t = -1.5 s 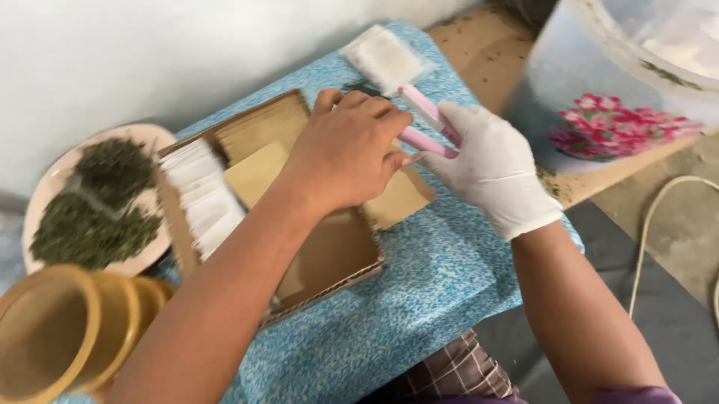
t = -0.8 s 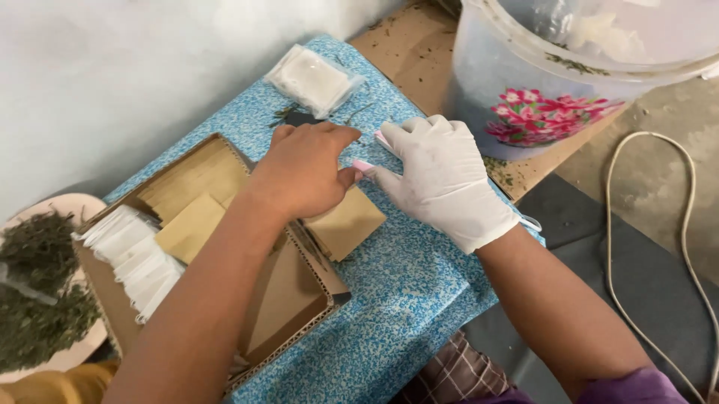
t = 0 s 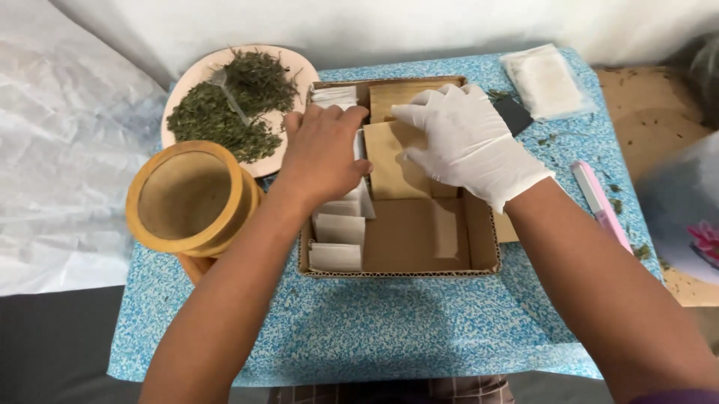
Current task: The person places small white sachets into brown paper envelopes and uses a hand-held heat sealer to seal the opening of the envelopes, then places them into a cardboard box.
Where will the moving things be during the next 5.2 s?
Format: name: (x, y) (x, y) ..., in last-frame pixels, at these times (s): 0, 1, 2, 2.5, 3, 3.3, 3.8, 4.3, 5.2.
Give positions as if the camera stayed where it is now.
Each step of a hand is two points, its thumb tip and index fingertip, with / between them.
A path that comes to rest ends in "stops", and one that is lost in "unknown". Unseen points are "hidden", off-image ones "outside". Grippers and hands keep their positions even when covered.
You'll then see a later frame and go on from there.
brown paper envelope: (399, 160) (419, 145) (413, 170) (411, 171) (413, 165) (413, 165) (413, 164) (411, 165) (393, 162)
left hand: (371, 168)/(364, 115) (387, 153)/(385, 120) (375, 164)/(383, 152) (375, 178)/(376, 141) (381, 175)/(374, 144) (383, 171)/(377, 141) (380, 165)/(381, 136) (373, 164)/(375, 142) (336, 194)/(335, 195)
right hand: (411, 154)/(397, 120) (435, 138)/(433, 97) (441, 168)/(449, 145) (437, 160)/(450, 149) (451, 134)/(464, 120) (441, 162)/(455, 146) (436, 165)/(458, 137) (432, 157)/(442, 150) (384, 214)/(358, 214)

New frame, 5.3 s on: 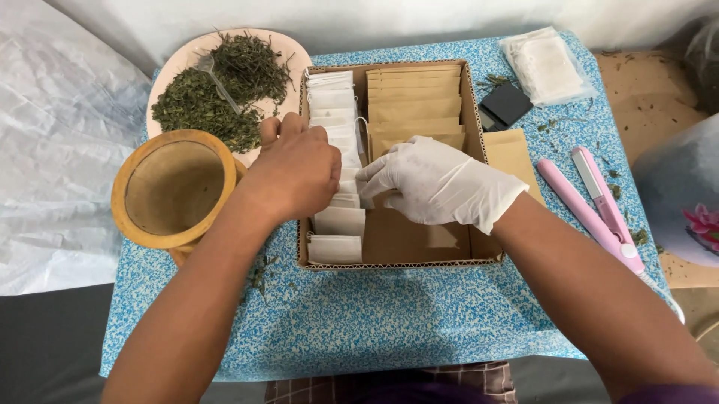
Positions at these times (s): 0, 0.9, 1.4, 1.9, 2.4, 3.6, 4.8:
pink hand-held heat sealer: (593, 211) (593, 211) (593, 211) (593, 211) (593, 211) hidden (623, 201)
small white sachet: (346, 185) (352, 159) (399, 152) (405, 162) (408, 175) hidden (443, 162)
left hand: (337, 181)/(329, 189) (334, 150)/(349, 139) (395, 142)/(396, 117) (395, 159)/(394, 140) (388, 171)/(390, 152) (534, 175)/(518, 110) (649, 244)/(596, 178)
right hand: (384, 204)/(359, 204) (394, 177)/(373, 187) (417, 138)/(412, 110) (423, 152)/(410, 133) (424, 167)/(412, 145) (521, 162)/(516, 134) (598, 207)/(608, 182)

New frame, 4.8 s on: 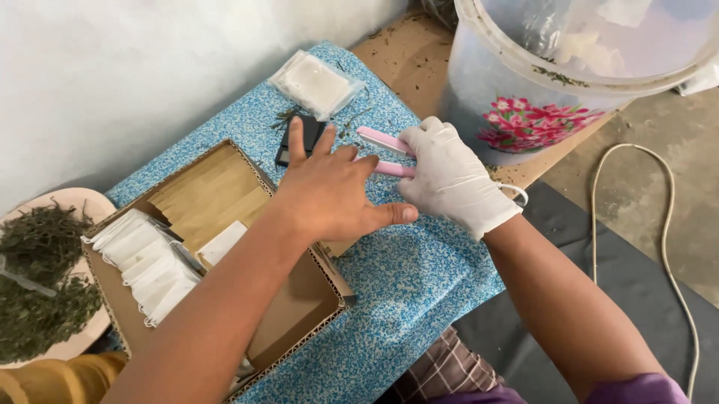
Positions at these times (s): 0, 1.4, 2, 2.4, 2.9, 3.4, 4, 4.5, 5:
pink hand-held heat sealer: (418, 164) (214, 200) (208, 216) (223, 218) (221, 221) (219, 225) stops
small white sachet: (225, 245) (235, 248) (208, 248) (209, 239) (211, 246) (210, 249) stops
left hand: (420, 209)/(378, 165) (211, 247)/(205, 245) (176, 241)/(162, 222) (180, 238)/(129, 232) (193, 248)/(149, 240) (194, 251)/(150, 242) (189, 249)/(152, 240) (189, 250)/(151, 230) (192, 251)/(149, 234)
right hand: (407, 178)/(403, 152) (221, 215)/(191, 178) (228, 223)/(190, 183) (231, 224)/(202, 196) (229, 225)/(200, 200) (224, 231)/(197, 207) (233, 228)/(196, 207) (226, 230)/(186, 210) (220, 230)/(189, 212)

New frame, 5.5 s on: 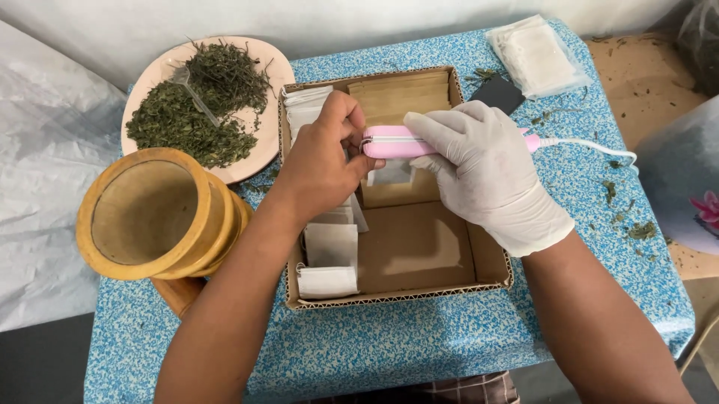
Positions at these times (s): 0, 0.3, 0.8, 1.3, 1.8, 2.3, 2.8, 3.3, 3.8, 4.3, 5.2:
small white sachet: (390, 165) (391, 165) (386, 167) (387, 170) (390, 174) (389, 173) (384, 172) (384, 173) (383, 178) hidden hidden
left hand: (379, 160)/(357, 129) (383, 165)/(361, 128) (392, 158)/(378, 143) (392, 163)/(381, 139) (393, 163)/(385, 138) (395, 160)/(385, 140) (392, 155)/(383, 135) (392, 155)/(382, 138) (395, 165)/(385, 153) stops
right hand: (419, 153)/(411, 120) (418, 156)/(412, 122) (410, 154)/(410, 107) (412, 156)/(422, 127) (409, 157)/(419, 128) (409, 155)/(417, 124) (412, 167)/(404, 104) (404, 167)/(405, 108) (403, 172)/(405, 102) (399, 174)/(405, 107) (407, 172)/(406, 115)

